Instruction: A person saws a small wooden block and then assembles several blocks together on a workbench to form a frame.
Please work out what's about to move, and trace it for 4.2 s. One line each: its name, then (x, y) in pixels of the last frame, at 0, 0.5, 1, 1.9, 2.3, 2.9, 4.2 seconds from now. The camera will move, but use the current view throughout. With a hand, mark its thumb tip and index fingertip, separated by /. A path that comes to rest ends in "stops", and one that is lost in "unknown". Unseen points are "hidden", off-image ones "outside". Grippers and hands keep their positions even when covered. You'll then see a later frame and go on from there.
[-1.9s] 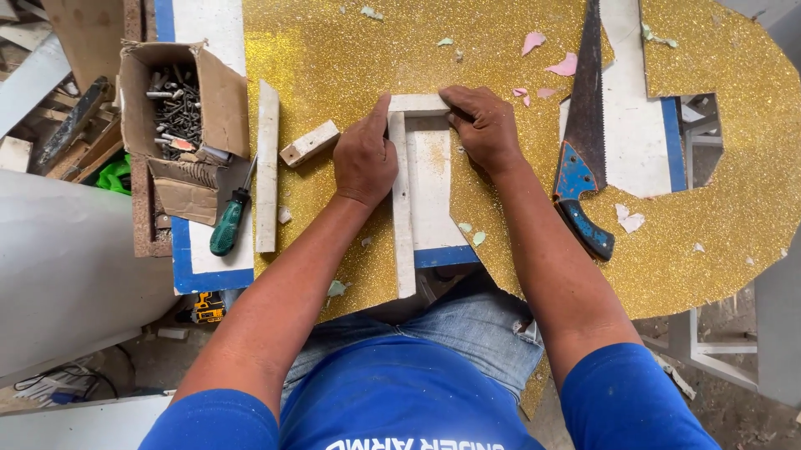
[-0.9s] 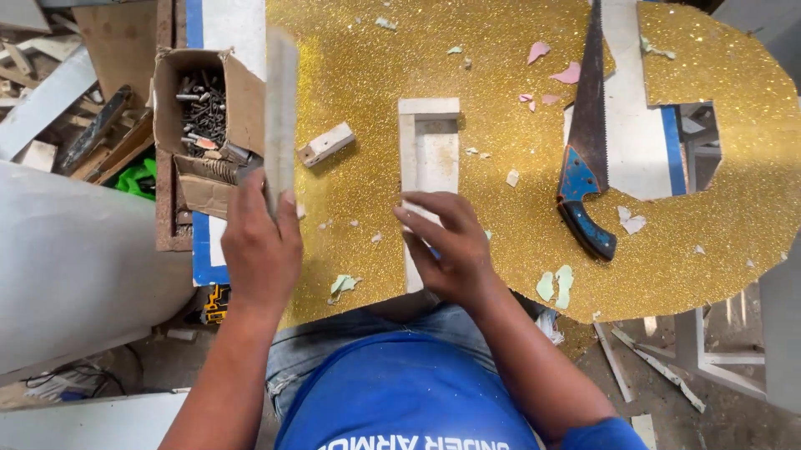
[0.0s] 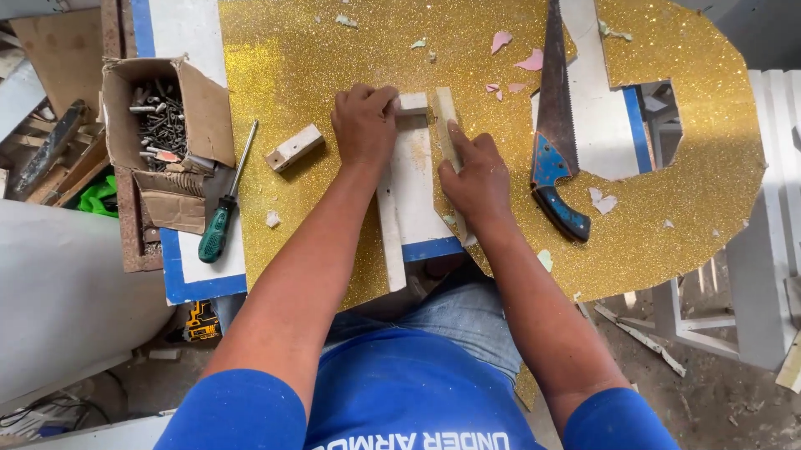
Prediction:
left hand: (393, 107)/(399, 103) (395, 108)/(398, 98) (397, 104)/(399, 96) (398, 105)/(399, 97) (398, 103)/(399, 98) (398, 106)/(398, 96) (399, 106)/(412, 94)
right hand: (446, 162)/(451, 123) (454, 158)/(473, 132) (469, 157)/(471, 134) (440, 173)/(451, 139) (439, 177)/(449, 137) (437, 178)/(448, 139) (427, 146)/(439, 88)

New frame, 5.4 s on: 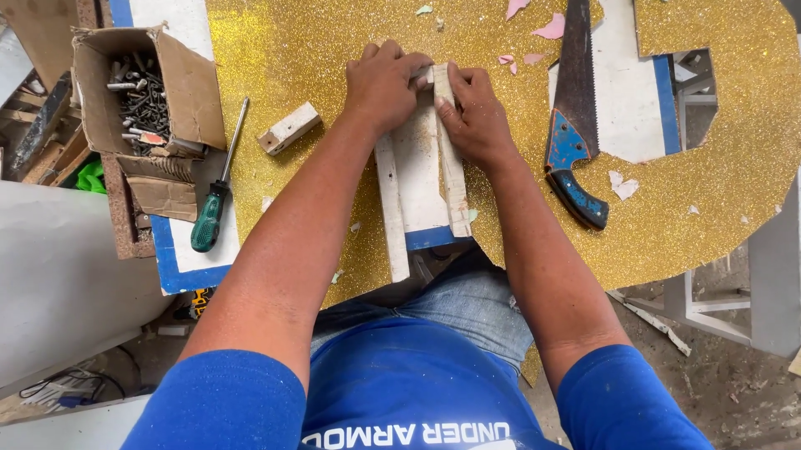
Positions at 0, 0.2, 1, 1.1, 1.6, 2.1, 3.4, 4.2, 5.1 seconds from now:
short plain white wooden block: (419, 76) (419, 75) (419, 74) (420, 74) (419, 77) (400, 79) (408, 79) stops
left hand: (418, 83)/(433, 65) (420, 81)/(433, 61) (418, 76)/(432, 66) (422, 75)/(431, 63) (423, 80)/(433, 64) (398, 75)/(365, 68) (386, 77)/(381, 77) (377, 76)/(378, 77) (380, 73)/(379, 76)
right hand: (437, 100)/(451, 58) (440, 101)/(451, 59) (433, 104)/(454, 59) (437, 103)/(457, 60) (459, 103)/(475, 60) (451, 106)/(475, 63) (434, 105)/(455, 62) stops

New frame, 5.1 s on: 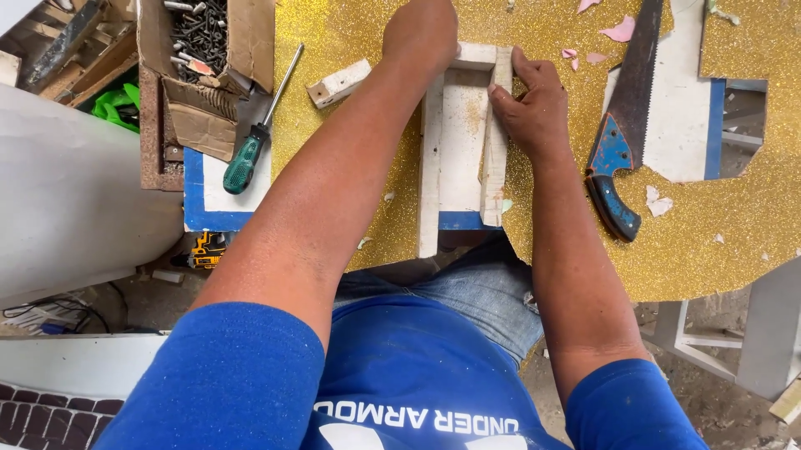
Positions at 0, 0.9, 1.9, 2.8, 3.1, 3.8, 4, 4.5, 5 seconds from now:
short plain white wooden block: (469, 56) (472, 55) (487, 58) (487, 59) (489, 57) stops
left hand: (441, 45)/(441, 47) (445, 55)/(485, 43) (491, 55)/(500, 51) (490, 56)/(498, 54) (489, 57)/(499, 69) (488, 58)/(503, 52) (494, 58)/(504, 60) (481, 59)/(501, 67) (487, 55)/(503, 57)

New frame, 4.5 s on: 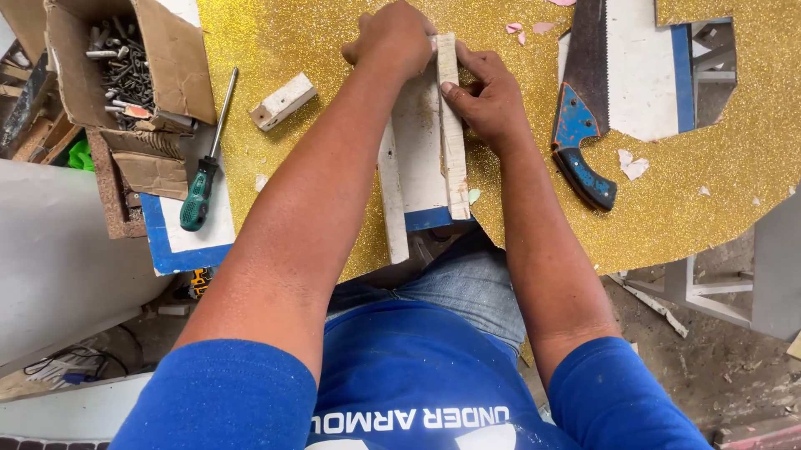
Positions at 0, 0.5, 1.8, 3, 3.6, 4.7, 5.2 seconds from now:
left hand: (419, 50)/(441, 55) (426, 45)/(443, 44) (417, 38)/(425, 32) (415, 42)/(422, 34) (414, 37)/(418, 29) unknown

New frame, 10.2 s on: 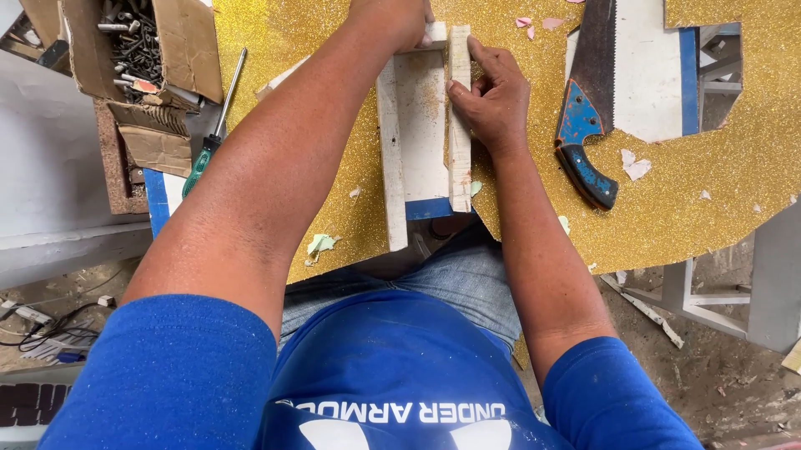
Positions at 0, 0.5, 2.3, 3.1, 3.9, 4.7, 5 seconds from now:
left hand: (426, 46)/(431, 27) (425, 46)/(430, 28) (428, 39)/(435, 40) (421, 46)/(433, 36) (423, 48)/(439, 48) (415, 51)/(437, 51) (418, 44)/(441, 42)

